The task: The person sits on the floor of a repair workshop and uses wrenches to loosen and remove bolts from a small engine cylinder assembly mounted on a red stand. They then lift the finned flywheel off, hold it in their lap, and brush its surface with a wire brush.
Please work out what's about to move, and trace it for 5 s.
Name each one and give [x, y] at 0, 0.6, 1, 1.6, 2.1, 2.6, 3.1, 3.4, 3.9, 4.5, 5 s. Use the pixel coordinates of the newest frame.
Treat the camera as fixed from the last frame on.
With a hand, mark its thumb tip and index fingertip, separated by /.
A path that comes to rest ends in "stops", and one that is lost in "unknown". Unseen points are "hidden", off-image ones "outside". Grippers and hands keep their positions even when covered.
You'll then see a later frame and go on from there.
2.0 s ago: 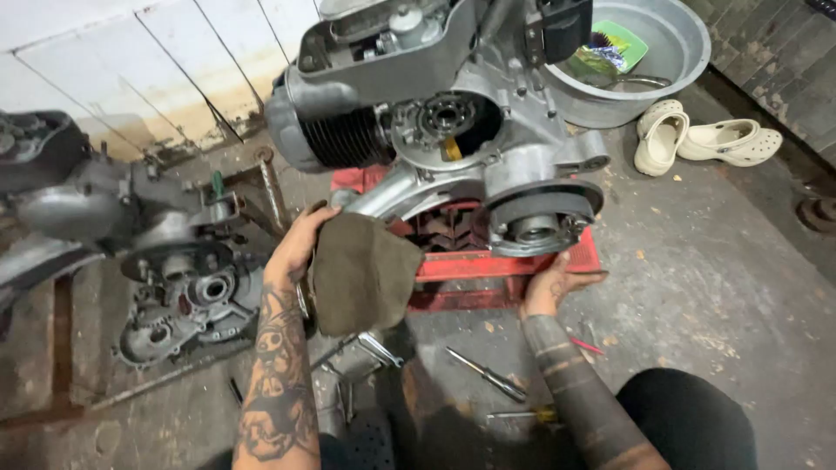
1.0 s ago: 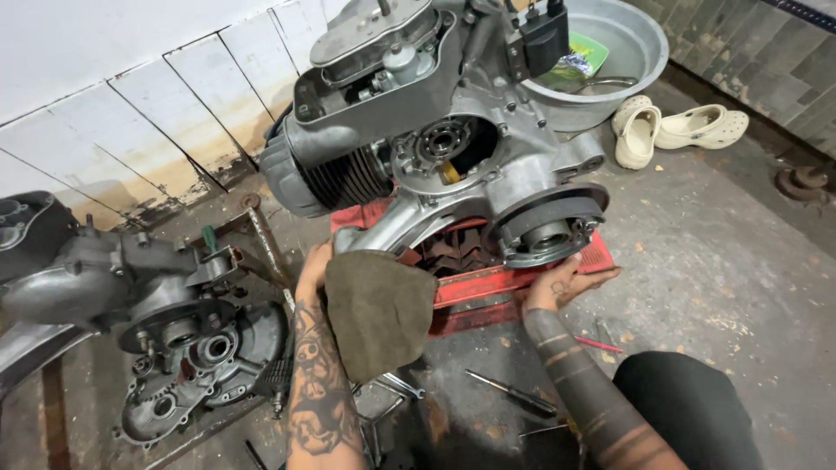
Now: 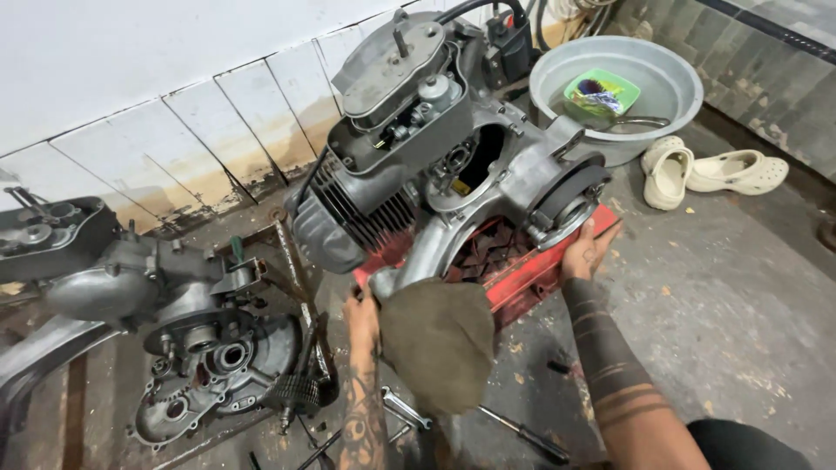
red engine stand: [509, 281] [514, 264] [512, 250] [494, 264] [518, 260] [505, 264] [468, 304] [465, 303] [470, 306] [480, 312] [475, 314]
engine with finned cylinder: [438, 163] [447, 159] [471, 148] [437, 162] [459, 150] [451, 156] [425, 177] [412, 165] [414, 179] [427, 174] [431, 178]
olive-brown cloth: [438, 342] [468, 333] [498, 331] [491, 321] [509, 313] [509, 319] [530, 307] [543, 279] [551, 262] [560, 262] [556, 287]
left hand: [367, 280]/[360, 283] [382, 288]/[373, 296] [403, 293]/[367, 304] [366, 281]/[335, 277] [388, 255]/[383, 251] [376, 255]/[374, 245] [385, 293]/[376, 276] [393, 296]/[382, 283] [411, 310]/[395, 292] [420, 319]/[403, 318] [429, 343]/[387, 315]
right hand: [590, 220]/[624, 219] [581, 189]/[603, 181] [579, 176]/[602, 159] [558, 243]/[573, 236] [558, 311]/[575, 286] [541, 257]/[567, 222] [528, 242]/[540, 205] [523, 216]/[525, 180] [517, 203]/[512, 169] [522, 206]/[516, 170] [565, 199]/[560, 182]

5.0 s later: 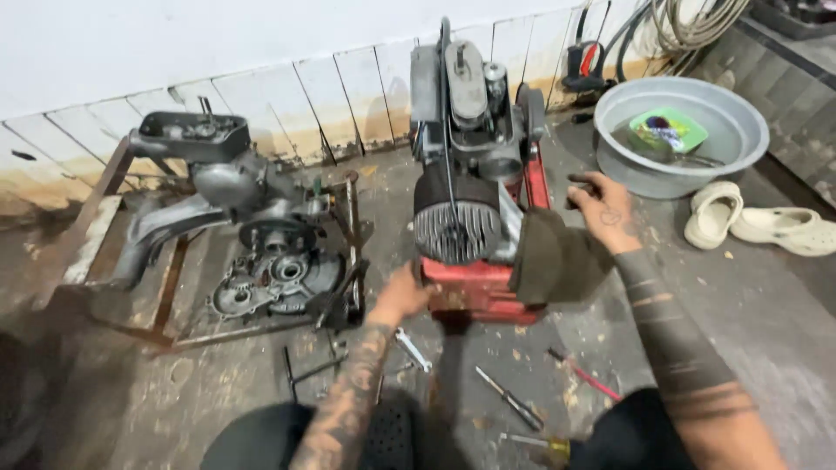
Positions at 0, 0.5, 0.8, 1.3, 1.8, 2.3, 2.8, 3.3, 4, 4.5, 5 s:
red engine stand: [481, 274] [450, 280] stops
engine with finned cylinder: [470, 157] [452, 161] stops
Y-shaped socket wrench: [378, 372] [378, 372] [378, 372] [378, 372] [403, 399] [447, 346] [484, 306] [486, 311] [481, 293] stops
left hand: [438, 288]/[409, 261] [391, 351]/[391, 322] [347, 367]/[345, 342] [336, 417]/[330, 396] [337, 404]/[331, 383] [360, 377]/[365, 348] [393, 314]/[393, 281] [455, 294]/[450, 272] [454, 299]/[450, 277] [448, 302]/[442, 280] [456, 300]/[449, 278]
right hand: [572, 190]/[573, 178] [446, 311]/[441, 317] [431, 367]/[431, 367] [395, 385]/[383, 366] [410, 407]/[406, 387] [444, 353]/[437, 350] [478, 318]/[478, 309] [478, 318]/[484, 300] [479, 294]/[469, 276] [476, 288]/[469, 274] [469, 291]/[466, 279]

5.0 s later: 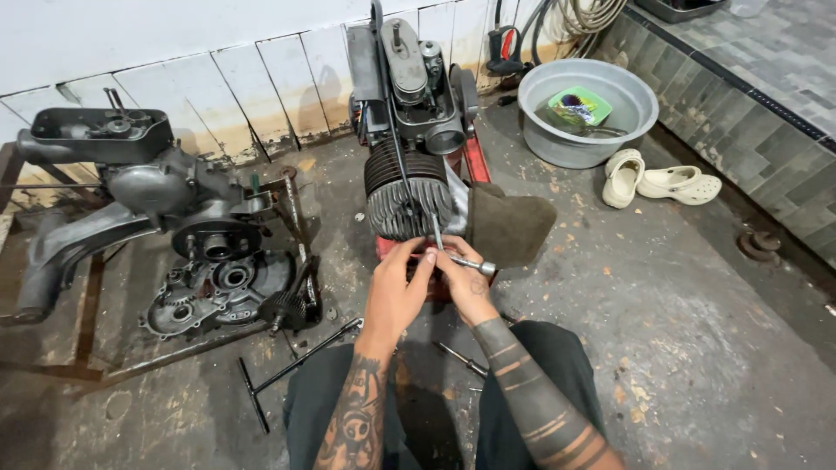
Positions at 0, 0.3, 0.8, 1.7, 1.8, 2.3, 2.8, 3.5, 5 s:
Y-shaped socket wrench: [441, 255] [445, 254] [446, 253] [440, 255] [442, 256] [461, 351] [461, 351] [482, 343] [435, 256]
left hand: [429, 255]/[420, 238] [438, 256]/[424, 238] [431, 253]/[420, 247] [415, 267]/[413, 251] [416, 268]/[415, 254] [395, 264]/[400, 254] [420, 300]/[408, 284] [399, 309]/[385, 289] [419, 263]/[416, 253]
right hand: [437, 251]/[432, 242] [439, 253]/[436, 241] [437, 254]/[435, 241] [446, 260]/[442, 235] [469, 245]/[459, 229] [470, 247]/[465, 243] [489, 346]/[485, 337] [481, 347]/[485, 345] [449, 264]/[442, 256]

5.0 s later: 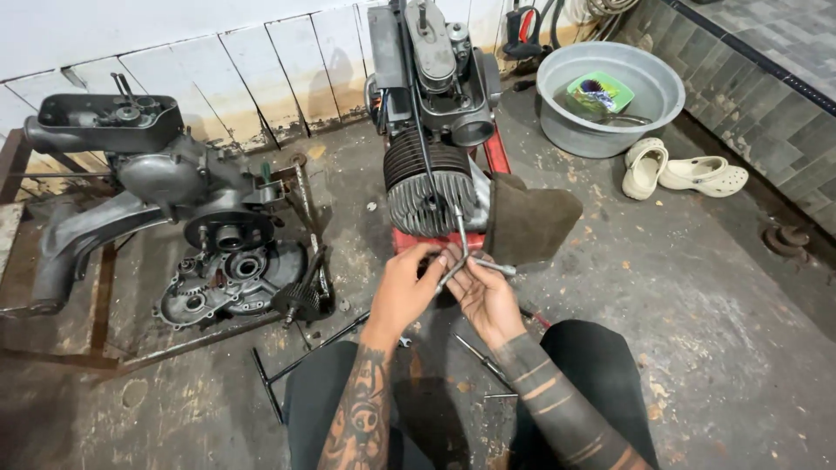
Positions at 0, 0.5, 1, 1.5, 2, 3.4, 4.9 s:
Y-shaped socket wrench: [466, 256] [451, 263] [454, 266] [455, 260] [454, 252] [447, 253] [456, 254]
left hand: [444, 260]/[441, 249] [436, 258]/[439, 254] [451, 276]/[450, 263] [450, 271]/[442, 262] [438, 242]/[448, 253] [453, 257]/[450, 250] [455, 236]/[449, 242]
right hand: [473, 260]/[466, 251] [459, 265]/[463, 244] [470, 270]/[470, 240] [468, 236]/[453, 240] stops

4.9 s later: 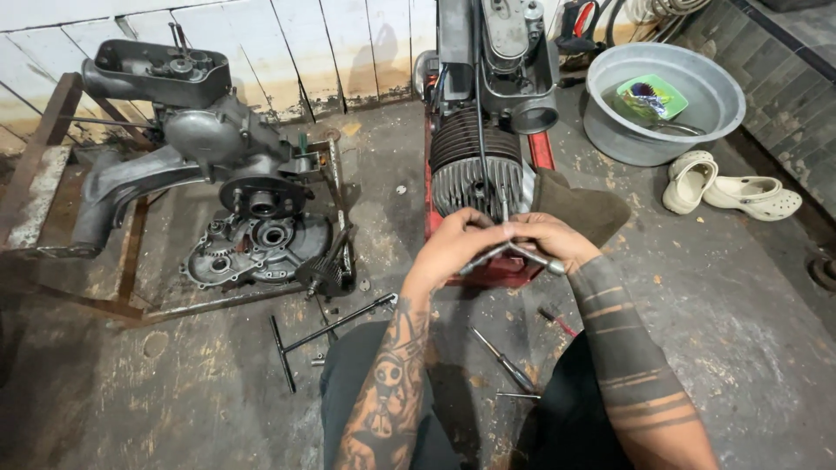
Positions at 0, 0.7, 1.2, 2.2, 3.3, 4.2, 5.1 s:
left hand: [502, 225]/[492, 230] [507, 235]/[490, 227] [510, 251]/[490, 233] [506, 247]/[491, 237] [497, 249]/[496, 236] [508, 229]/[520, 235] [508, 237]/[519, 231]
right hand: [510, 225]/[508, 236] [508, 221]/[508, 234] [510, 222]/[509, 235] [513, 221]/[513, 235] [524, 265]/[524, 253] [478, 270]/[472, 263] [507, 275]/[488, 279]

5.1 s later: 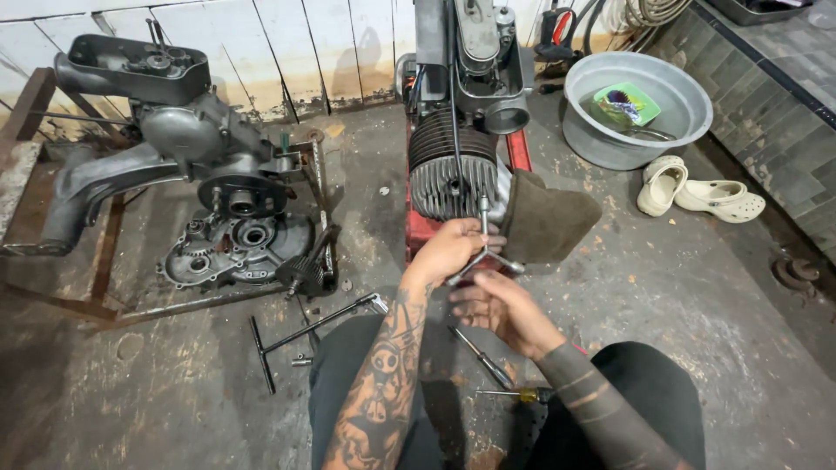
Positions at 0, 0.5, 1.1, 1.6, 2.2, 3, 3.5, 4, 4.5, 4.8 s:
Y-shaped socket wrench: [485, 252] [515, 265] [544, 271] [531, 271] [520, 271] [472, 273] [460, 255] [459, 259] [455, 259] [447, 255]
small cylinder head nut: hidden hidden hidden [450, 308] [431, 328] [445, 343] stops
left hand: [487, 237]/[498, 231] [510, 268]/[507, 233] [515, 283]/[512, 267] [448, 315]/[447, 309] [433, 329]/[425, 320] [441, 245]/[442, 243] [430, 273]/[423, 271] [436, 288]/[425, 283] [429, 281]/[421, 274] [414, 269]/[410, 262]
right hand: [484, 273]/[467, 277] [500, 277]/[495, 277] [534, 282]/[538, 277] [524, 285]/[535, 282] [508, 286]/[519, 293] [469, 277]/[458, 279] [465, 250]/[446, 264] [464, 253]/[442, 262] [458, 253]/[439, 261] [452, 265]/[440, 271]

